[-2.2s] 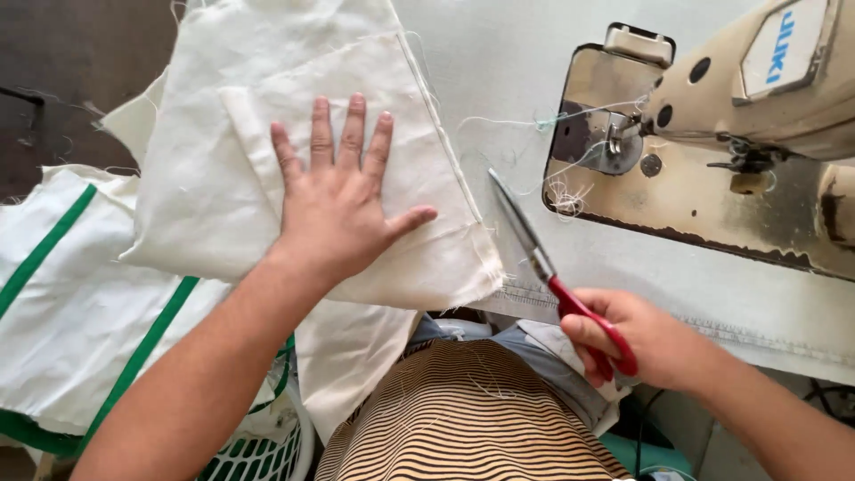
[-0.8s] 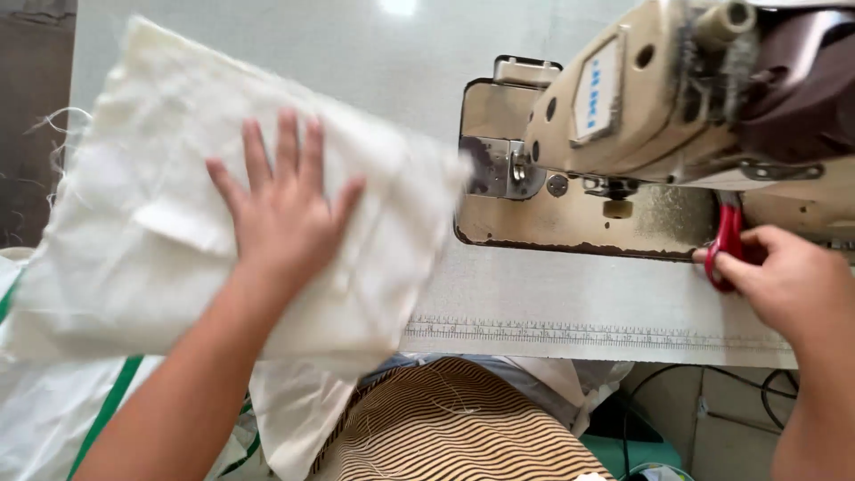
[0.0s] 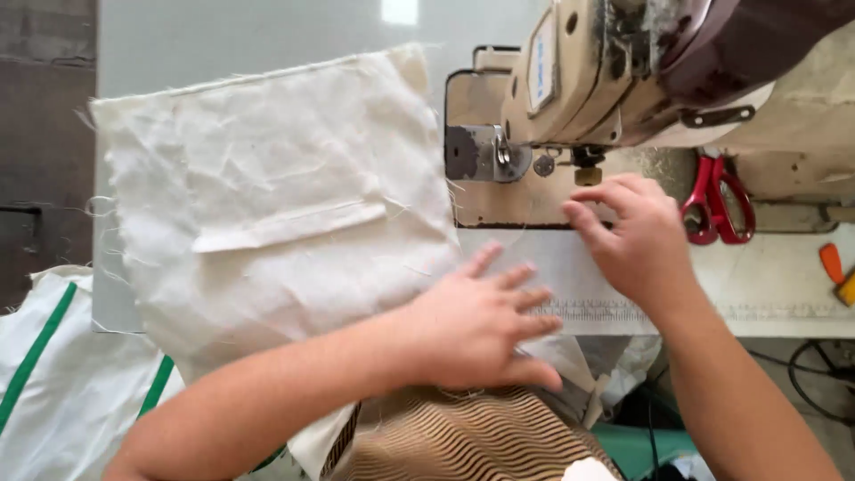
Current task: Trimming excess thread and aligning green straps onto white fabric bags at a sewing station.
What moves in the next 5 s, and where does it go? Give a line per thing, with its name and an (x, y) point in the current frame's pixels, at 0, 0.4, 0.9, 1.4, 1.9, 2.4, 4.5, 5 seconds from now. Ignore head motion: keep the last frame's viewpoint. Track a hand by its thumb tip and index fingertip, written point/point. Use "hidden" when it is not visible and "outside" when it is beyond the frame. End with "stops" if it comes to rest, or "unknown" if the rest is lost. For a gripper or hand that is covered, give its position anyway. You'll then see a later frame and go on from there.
white fabric panel with pocket: (287, 220) (290, 226) (289, 221) (365, 314) (399, 288) (409, 295) (404, 276) (404, 276)
green strap: hidden hidden hidden hidden hidden hidden (21, 155) (93, 307)
green strap: hidden hidden hidden hidden hidden hidden outside (176, 337)
left hand: (544, 364)/(529, 292) (487, 206)/(497, 173) (366, 145)/(344, 81) (469, 290)/(449, 201) (490, 245)/(461, 159) (427, 280)/(357, 188) outside unknown
right hand: (561, 206)/(572, 190) (510, 175)/(519, 176) (655, 110)/(658, 110) (467, 318)/(471, 248) (489, 255)/(494, 185) (546, 293)/(560, 246) unknown

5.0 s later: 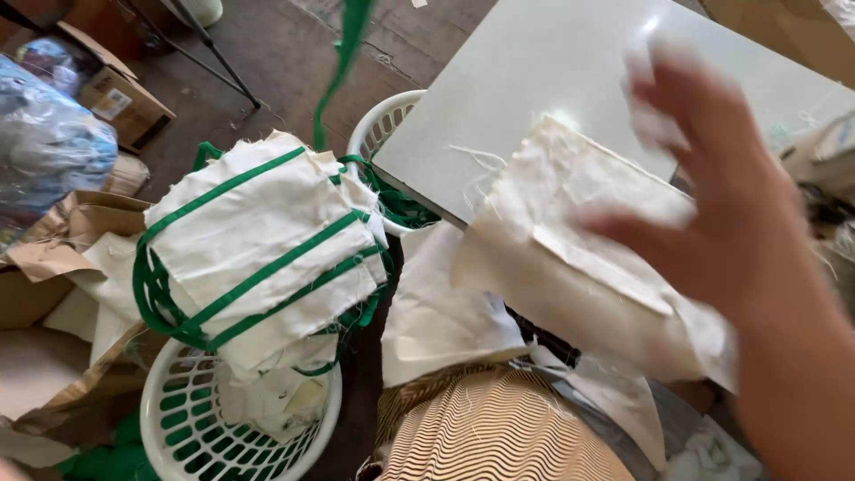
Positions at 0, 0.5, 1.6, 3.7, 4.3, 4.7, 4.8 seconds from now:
green strap: (349, 173) (373, 362) (520, 326) (670, 224) (596, 344) (615, 354) (619, 347)
green strap: (409, 230) (663, 463) (581, 397) stops
right hand: (587, 234)/(657, 85) outside unknown

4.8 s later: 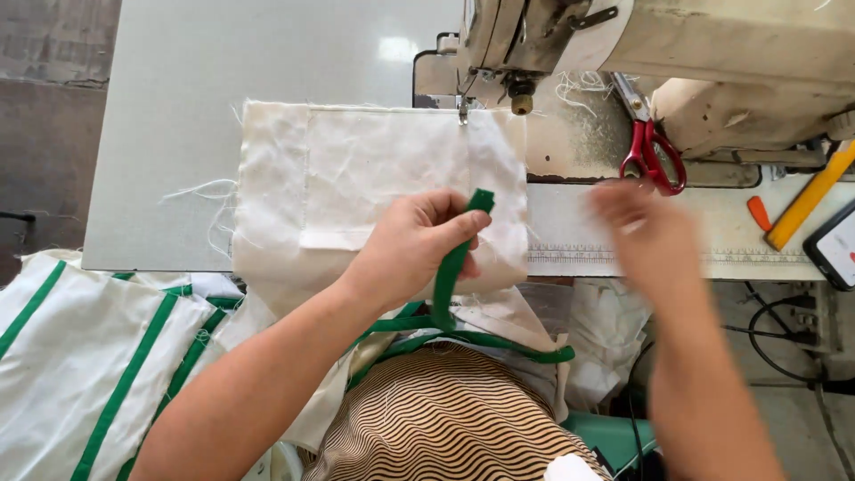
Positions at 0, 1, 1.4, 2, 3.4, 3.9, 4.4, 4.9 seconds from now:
red-handled scissors: (643, 126) (576, 364) (576, 354) (586, 397) (660, 159) stops
green strap: (407, 322) (456, 314) (473, 319) (476, 323) (431, 290) (448, 274) stops
left hand: (487, 217)/(482, 229) (541, 254)/(539, 268) (564, 270)/(560, 283) (555, 276)/(558, 284) (448, 107)/(448, 108) (448, 125)/(450, 122) (447, 133)/(446, 128) (452, 168)/(452, 139)
right hand: (590, 207)/(586, 200) (572, 420)/(572, 408) (559, 407)/(572, 402) (630, 447)/(589, 452) (471, 226)/(447, 203) (456, 219)/(448, 202) (459, 222)/(449, 205) (461, 225)/(451, 197)

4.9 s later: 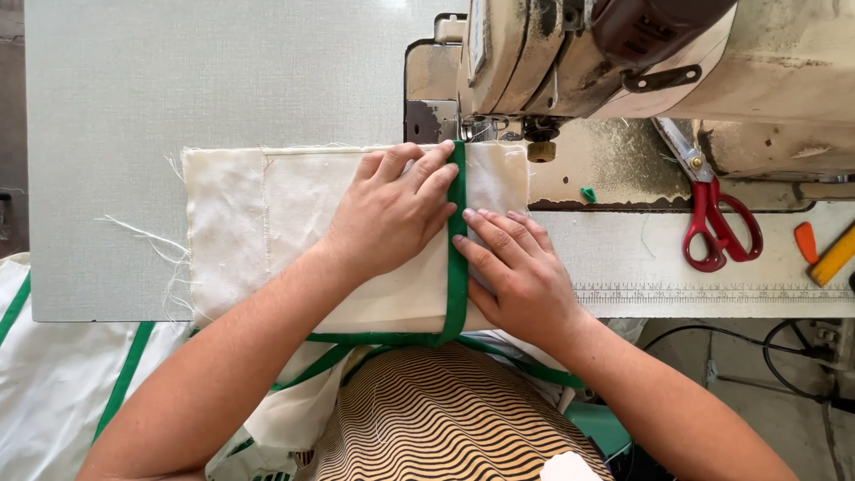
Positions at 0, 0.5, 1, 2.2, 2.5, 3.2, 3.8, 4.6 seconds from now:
red-handled scissors: (704, 183) (704, 183) (704, 183) (704, 183) (704, 183) (704, 183) (704, 183) (674, 332)
white fabric panel with pocket: (358, 291) (354, 287) (355, 277) stops
green strap: (452, 331) (455, 324) (457, 310) (450, 326) (451, 330) (452, 338) (491, 330) (403, 338)
left hand: (452, 200)/(453, 166) (454, 213)/(452, 168) (460, 217)/(459, 167) (458, 208)/(455, 158) (462, 220)/(454, 168) (476, 300)/(436, 275) (482, 305)/(490, 284) (411, 297)/(417, 281)
right hand: (462, 268)/(451, 239) (460, 229)/(456, 180) (463, 230)/(463, 173) unknown

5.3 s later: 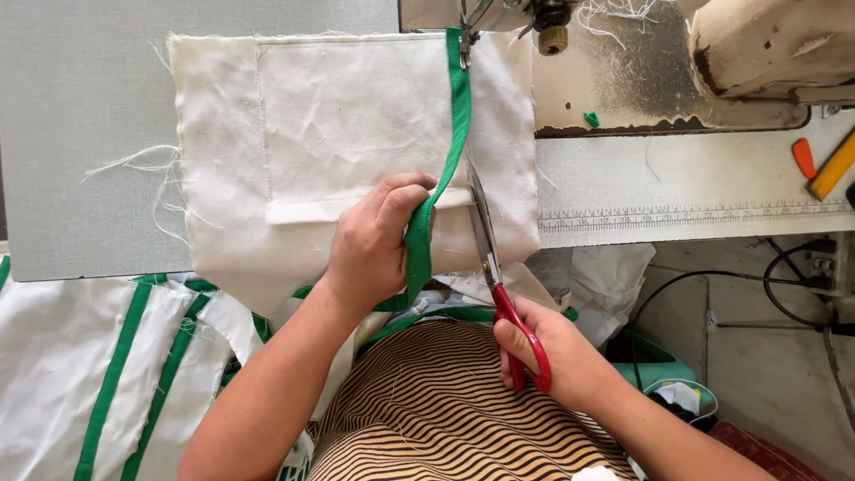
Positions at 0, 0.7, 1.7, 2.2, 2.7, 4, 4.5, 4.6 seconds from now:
red-handled scissors: (497, 285) (711, 100) stops
white fabric panel with pocket: (358, 203) (358, 203) (367, 212) (367, 206) (362, 193) (352, 95) (353, 89) (348, 71)
green strap: (418, 254) (470, 267) (480, 267) (475, 260) (476, 247) (467, 191) (467, 182) (466, 172)
left hand: (427, 209)/(431, 195) (465, 239)/(461, 236) (469, 158)/(457, 118) (473, 176)/(455, 114) (473, 170)/(457, 98) (470, 102)/(464, 22) (464, 82)/(460, 14) (465, 68)/outside
right hand: (494, 325)/(497, 339) (643, 167)/(669, 139) (488, 245)/(472, 227) (475, 256)/(483, 221) (474, 238)/(478, 195) (461, 202)/(469, 161) (464, 189)/(469, 144) (461, 177)/(468, 131)

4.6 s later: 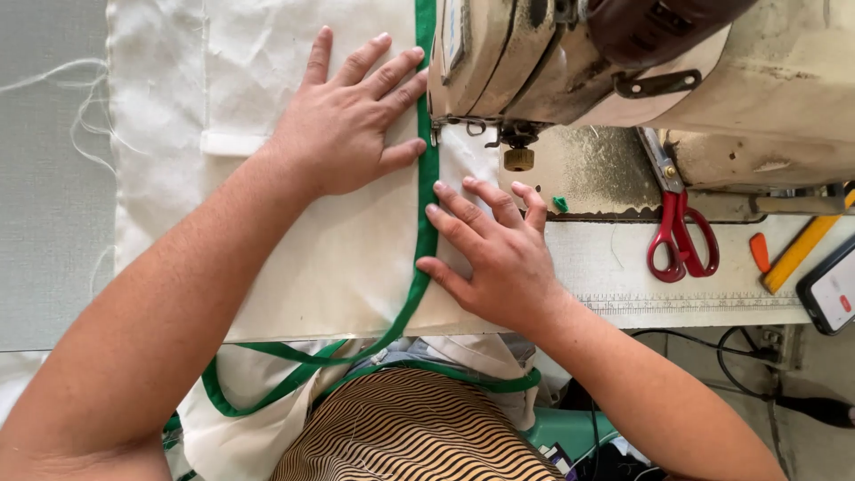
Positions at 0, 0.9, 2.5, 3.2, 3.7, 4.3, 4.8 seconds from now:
red-handled scissors: (673, 194) (674, 195) (673, 207) (678, 216) stops
white fabric panel with pocket: (305, 142) (318, 120) (315, 107) stops
green strap: (426, 247) (432, 235) (432, 235) (593, 212) (430, 287) (433, 270) (433, 263)
left hand: (430, 145)/(432, 69) outside outside (453, 220)/(390, 149) (351, 213)/(347, 187) (440, 243)/(429, 175) (439, 240)/(431, 158)
right hand: (419, 259)/(429, 212) (664, 243)/(704, 215) (660, 264)/(677, 245) (600, 221)/(582, 215) (434, 332)/(424, 324) (444, 329)/(432, 321) (438, 310)/(442, 252)

